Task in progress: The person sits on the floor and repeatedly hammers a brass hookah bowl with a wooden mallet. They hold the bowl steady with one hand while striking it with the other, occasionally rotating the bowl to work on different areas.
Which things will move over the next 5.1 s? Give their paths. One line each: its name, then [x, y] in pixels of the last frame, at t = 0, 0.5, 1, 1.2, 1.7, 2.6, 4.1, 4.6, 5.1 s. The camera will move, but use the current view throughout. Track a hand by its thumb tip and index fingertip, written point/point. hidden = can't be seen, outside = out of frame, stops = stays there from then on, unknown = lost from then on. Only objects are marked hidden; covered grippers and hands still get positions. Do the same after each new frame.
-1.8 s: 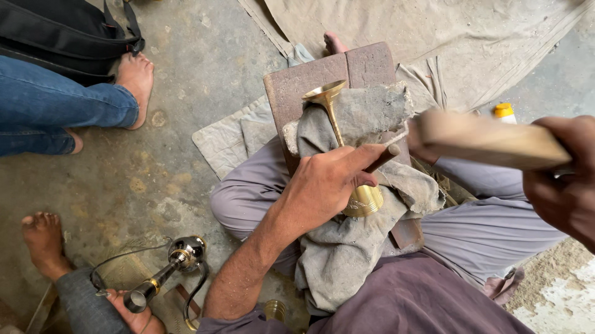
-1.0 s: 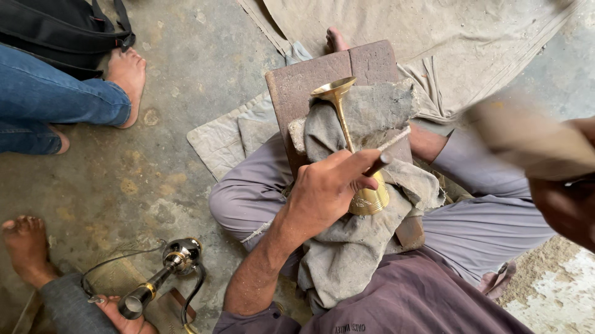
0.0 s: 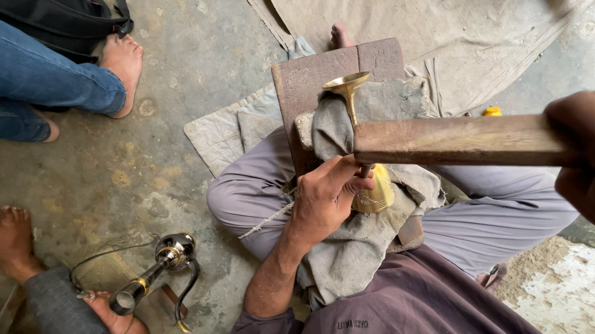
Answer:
wooden mallet: [479, 141] [459, 124] [425, 152] [373, 157] [387, 150] [505, 159] [502, 157] [494, 148] [567, 114]
small metal chisel: [365, 171] [353, 171] [352, 180] [323, 177] [335, 183] [410, 165] [393, 179] [374, 181] [380, 184]
left hand: [364, 180]/[370, 160] [368, 179]/[358, 167] [364, 188]/[353, 177] [337, 190]/[329, 184] [351, 196]/[339, 181] [395, 184]/[410, 157] [375, 187]/[403, 162] [368, 191]/[379, 165] [364, 197]/[380, 174]
right hand: [570, 151]/[541, 124] [554, 146]/[523, 113] [503, 157]/[484, 125] [401, 198]/[419, 161] [380, 194]/[382, 154] [473, 197]/[488, 175] [504, 176]/[511, 148] [503, 180]/[508, 151] [530, 163]/[517, 135]

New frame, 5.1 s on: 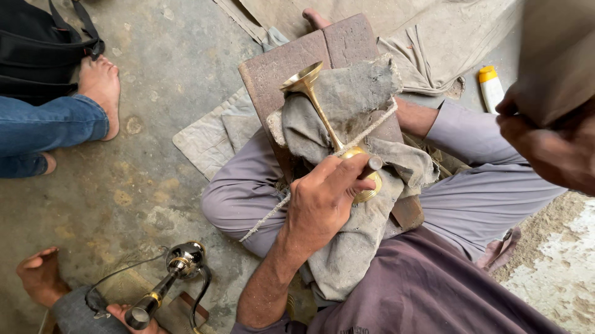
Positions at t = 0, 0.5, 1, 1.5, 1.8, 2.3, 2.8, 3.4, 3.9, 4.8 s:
wooden mallet: [558, 65] [496, 102] [480, 110] [455, 156] [433, 161] [374, 139] [377, 138] [509, 90] [442, 74] [539, 91]
small metal chisel: [368, 169] [353, 176] [351, 180] [340, 183] [333, 184] [324, 187] [316, 179] [338, 152] [340, 148] [385, 153]
left hand: [355, 184]/[366, 159] [366, 186]/[355, 165] [365, 190]/[351, 174] [351, 187]/[342, 174] [352, 198]/[337, 181] [341, 197]/[327, 182] [333, 190]/[322, 180] [358, 158]/[339, 139] [360, 161]/[339, 147] [376, 171]/[387, 136]
right hand: [524, 123]/[506, 96] [520, 124]/[494, 91] [506, 114]/[485, 82] [502, 136]/[494, 101] [513, 158]/[502, 125] [362, 186]/[366, 135] [376, 180]/[390, 154] [481, 157]/[505, 106] [492, 118]/[489, 71] [489, 151]/[503, 117]

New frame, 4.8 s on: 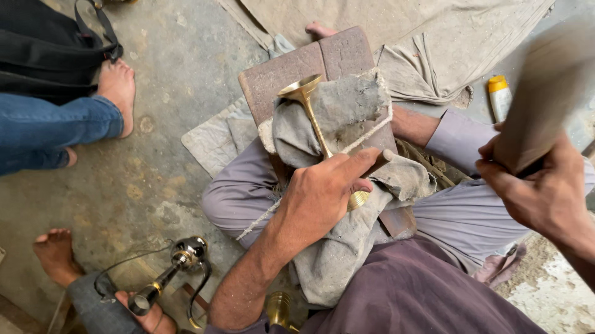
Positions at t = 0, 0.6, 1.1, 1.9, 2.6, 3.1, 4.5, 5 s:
wooden mallet: [539, 107] [499, 153] [560, 128] [408, 60] [347, 102] [400, 132] hidden hidden
small metal chisel: [376, 164] [379, 178] [372, 180] [314, 161] [314, 168] [313, 186] hidden hidden
brass goblet-shaped hookah bowl: [325, 150] [325, 150] [325, 150] [325, 150] [325, 150] [325, 150] [316, 139] [314, 143]
left hand: [367, 181]/[377, 148] [356, 192]/[382, 161] [357, 192]/[372, 166] [331, 171]/[321, 158] [333, 173]/[325, 164] [334, 185]/[323, 182] [364, 210]/[328, 201] [361, 211]/[325, 203]
right hand: [486, 165]/[502, 132] [507, 164]/[507, 145] [519, 162]/[506, 147] [460, 91]/[445, 52] [410, 67]/[379, 48] [479, 119]/[456, 91] [325, 146]/[336, 124] [332, 137]/[334, 115]

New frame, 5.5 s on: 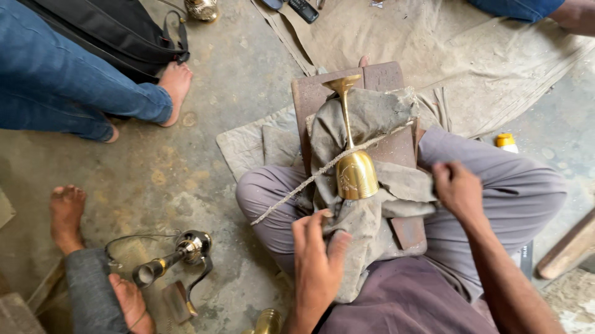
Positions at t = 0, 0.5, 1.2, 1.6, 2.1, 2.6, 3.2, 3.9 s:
wooden mallet: hidden [494, 149] [352, 119] [369, 122] [422, 149] [515, 91] [447, 126] [508, 111]
small metal chisel: hidden [310, 178] [329, 172] [333, 181] [348, 186] [357, 155] [360, 156] [384, 156]
left hand: [346, 233]/[322, 210] [332, 181]/[319, 174] [349, 175]/[339, 174] [355, 185]/[345, 182] [359, 191]/[348, 182] [373, 166]/[355, 147] [376, 170]/[359, 154] [387, 177]/[382, 151]
right hand: [429, 164]/[433, 167] [470, 172]/[482, 168] [420, 88]/[404, 77] [449, 100]/[425, 89] [500, 141]/[477, 118] [491, 152]/[512, 104] [485, 136]/[479, 117] [483, 164]/[484, 146]

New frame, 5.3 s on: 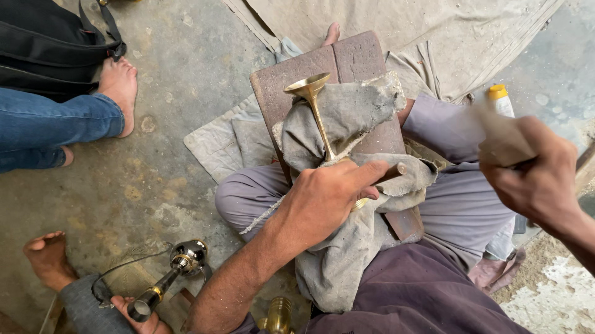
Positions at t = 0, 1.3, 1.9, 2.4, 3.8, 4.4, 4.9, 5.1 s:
wooden mallet: [502, 139] [562, 131] [537, 159] [367, 130] [416, 87] [392, 142] [393, 132] [402, 138]
small metal chisel: [389, 173] [381, 189] [373, 192] [281, 193] [335, 156] [325, 179] [326, 175] [327, 180]
left hand: [375, 190]/[386, 166] [373, 204]/[378, 179] [368, 207]/[369, 184] [299, 192]/[286, 181] [354, 168]/[338, 158] [345, 178]/[332, 176] [349, 180]/[340, 175] [349, 182]/[336, 176]
right hand: [487, 157]/[492, 146] [508, 158]/[522, 135] [518, 175]/[525, 152] [357, 186]/[372, 150] [482, 90]/[467, 61] [475, 126]/[450, 95] [479, 106]/[455, 90] [475, 113]/[455, 89]

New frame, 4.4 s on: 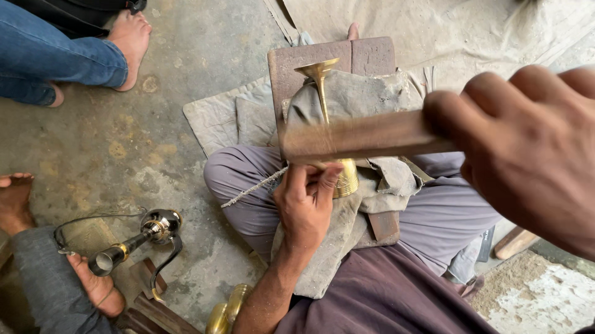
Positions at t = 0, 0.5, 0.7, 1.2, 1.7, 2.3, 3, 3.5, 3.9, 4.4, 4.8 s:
wooden mallet: [390, 135] [393, 127] [400, 134] [398, 143] [411, 153] [435, 174] [455, 202] [416, 266] [416, 266] [416, 266] [413, 208]
small metal chisel: [318, 166] [320, 163] [320, 168] hidden hidden hidden [300, 172] [292, 260] [308, 269] [276, 200] [312, 137]
left hand: [338, 169]/[326, 165] [340, 172]/[333, 167] [341, 173]/[329, 166] [340, 179]/[331, 171] [343, 182]/[331, 177] [349, 185]/[342, 171] [324, 175]/[316, 173] [313, 256]/[301, 251] [331, 255]/[318, 254] [297, 202]/[291, 197] [332, 150]/[320, 135]
right hand: [465, 139]/[450, 105] [472, 122]/[454, 103] [467, 128]/[454, 102] [472, 143]/[455, 114] [488, 158]/[467, 127] [495, 173]/[485, 141] [465, 216]/[468, 200] [370, 197]/[378, 163] [316, 168]/[351, 115] [402, 179]/[413, 166] [405, 217]/[425, 209]

